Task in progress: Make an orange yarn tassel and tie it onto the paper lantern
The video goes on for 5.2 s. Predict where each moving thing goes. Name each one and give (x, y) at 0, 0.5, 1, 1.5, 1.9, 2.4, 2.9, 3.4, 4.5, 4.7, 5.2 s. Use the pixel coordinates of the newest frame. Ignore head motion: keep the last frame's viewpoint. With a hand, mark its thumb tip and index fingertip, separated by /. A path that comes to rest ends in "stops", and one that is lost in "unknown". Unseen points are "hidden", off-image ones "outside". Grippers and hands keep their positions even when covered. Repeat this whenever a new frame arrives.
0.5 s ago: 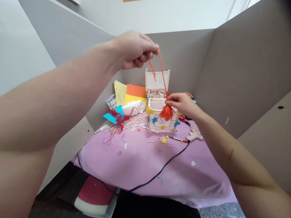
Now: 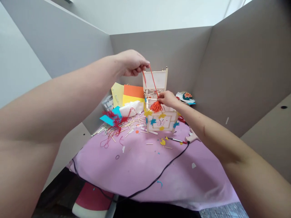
orange yarn tassel: (156, 107) (159, 106) (163, 107) (161, 106) (160, 107) (163, 107) (161, 106) (160, 106) (157, 112) (155, 112) (160, 107)
paper lantern with butterfly decorations: (161, 119) (161, 119) (161, 119) (161, 119) (161, 119) (161, 119) (161, 119) (162, 115) (156, 80) (155, 78) (156, 75)
left hand: (150, 66)/(149, 69) (159, 102)/(157, 102) (158, 102)/(157, 103) (157, 103)/(156, 103) (159, 105)/(158, 104) (160, 102)/(159, 103) (153, 102)/(153, 101) (143, 105)/(143, 104) (160, 108)/(158, 103) (157, 114)/(159, 108) (155, 106)/(152, 101)
right hand: (158, 100)/(158, 102) (161, 99)/(160, 99) (160, 103)/(160, 102) (162, 100)/(160, 99) (168, 97)/(167, 97) (160, 102)/(161, 103) (161, 101)/(160, 101) (162, 104)/(162, 104) (152, 31)/(159, 38) (153, 43)/(157, 43) (157, 50)/(159, 54)

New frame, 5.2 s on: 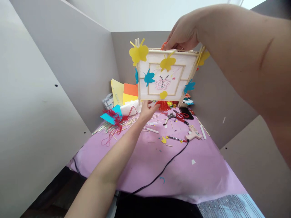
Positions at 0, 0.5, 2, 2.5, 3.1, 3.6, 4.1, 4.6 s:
orange yarn tassel: (163, 106) (156, 110) (153, 124) (160, 129) (147, 166) (146, 152) (146, 148) (147, 149)
paper lantern with butterfly decorations: (165, 75) (168, 83) (163, 99) (162, 104) (151, 133) (149, 127) stops
left hand: (158, 105)/(155, 100) (158, 108)/(158, 105) (123, 80)/(123, 80) (122, 77)/(121, 75) (112, 92)/(110, 88) (143, 113)/(145, 112) (145, 115)/(146, 111) (151, 115)/(149, 109)
right hand: (164, 50)/(165, 55) (165, 59)/(167, 59) (160, 79)/(163, 80) (155, 80)/(159, 77) (148, 112)/(149, 111) (150, 115)/(149, 115) (147, 112)/(149, 113) (148, 112)/(148, 113)

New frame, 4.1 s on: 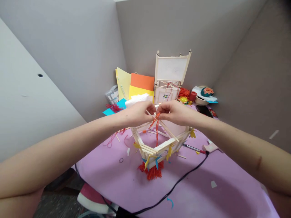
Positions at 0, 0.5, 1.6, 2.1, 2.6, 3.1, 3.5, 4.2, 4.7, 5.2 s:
orange yarn tassel: (152, 171) (154, 172) (156, 173) (159, 173) (159, 173) (160, 171) stops
left hand: (154, 120)/(155, 115) (162, 120)/(160, 112) (157, 119)/(158, 115) (156, 128)/(159, 129) (150, 139)/(153, 145) (156, 144)/(160, 143) (157, 146)/(159, 139) (158, 143)/(161, 137) (165, 143)/(171, 135) (170, 144)/(171, 135)
right hand: (158, 117)/(160, 118) (159, 117)/(159, 118) (169, 118)/(166, 121) (163, 113)/(160, 114) (162, 109)/(158, 111) (169, 114)/(163, 118) (170, 119)/(163, 118) (168, 118)/(160, 118) (167, 117)/(163, 123) (166, 120)/(163, 121)

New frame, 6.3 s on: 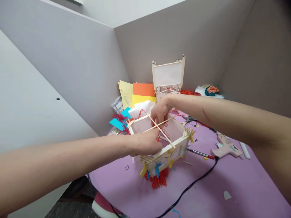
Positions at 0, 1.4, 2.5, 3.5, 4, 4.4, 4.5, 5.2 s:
orange yarn tassel: (158, 179) (156, 186) (156, 192) (155, 190) (142, 187) (152, 153) (153, 155) (156, 152)
paper lantern with butterfly decorations: (160, 144) (162, 149) (160, 153) (157, 155) (155, 159) (158, 157) (159, 157) (164, 155)
right hand: (159, 123)/(154, 121) (158, 124)/(157, 124) (157, 133)/(160, 134) (154, 149)/(160, 142) (153, 153)/(158, 155) (157, 162)/(162, 162) (160, 163)/(163, 163) (160, 128)/(166, 130)

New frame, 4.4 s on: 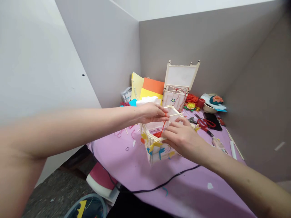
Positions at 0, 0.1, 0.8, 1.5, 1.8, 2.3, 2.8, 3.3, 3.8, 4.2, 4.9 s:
orange yarn tassel: (158, 134) (158, 135) (161, 134) (160, 138) (160, 139) (161, 140) (162, 140) (161, 139) stops
left hand: (165, 115)/(169, 112) (166, 117)/(169, 114) (167, 118)/(171, 117) (166, 114)/(166, 117) (168, 114)/(169, 114) (168, 121)/(168, 121) (167, 119)/(169, 119) (167, 118)/(167, 116) (166, 118)/(168, 116) (168, 114)/(172, 116) (168, 114)/(167, 118)
right hand: (163, 139)/(166, 141) (165, 140)/(167, 142) (168, 116)/(172, 119) (171, 117)/(173, 117) (169, 116)/(170, 114) (170, 113)/(172, 111) (166, 120)/(166, 121) (172, 117)/(171, 122) (174, 116)/(173, 118) (170, 115)/(168, 117) (175, 111)/(174, 113)

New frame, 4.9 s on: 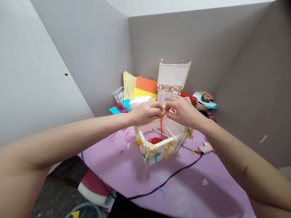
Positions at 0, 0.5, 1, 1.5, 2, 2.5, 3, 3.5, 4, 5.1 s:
orange yarn tassel: (156, 140) (156, 141) (157, 143) (157, 143) (156, 141) (157, 142) (159, 142) (165, 139) (158, 139) (159, 135)
paper lantern with butterfly decorations: (161, 139) (161, 139) (162, 140) (161, 140) (159, 139) (154, 135) (155, 137) (155, 137) (155, 137) (156, 135)
left hand: (161, 116)/(160, 120) (158, 120)/(158, 125) (164, 118)/(166, 113) (165, 118)/(163, 119) (163, 115)/(162, 114) (160, 109)/(158, 112) (164, 111)/(163, 110) (163, 117)/(162, 120) (165, 115)/(159, 119) (161, 112)/(165, 115)
right hand: (169, 112)/(168, 114) (169, 108)/(169, 112) (170, 114)/(170, 114) (165, 114)/(169, 116) (166, 119)/(166, 122) (165, 123)/(168, 130) (167, 120)/(170, 124) (165, 113)/(167, 115) (162, 117)/(167, 115) (167, 110)/(165, 113)

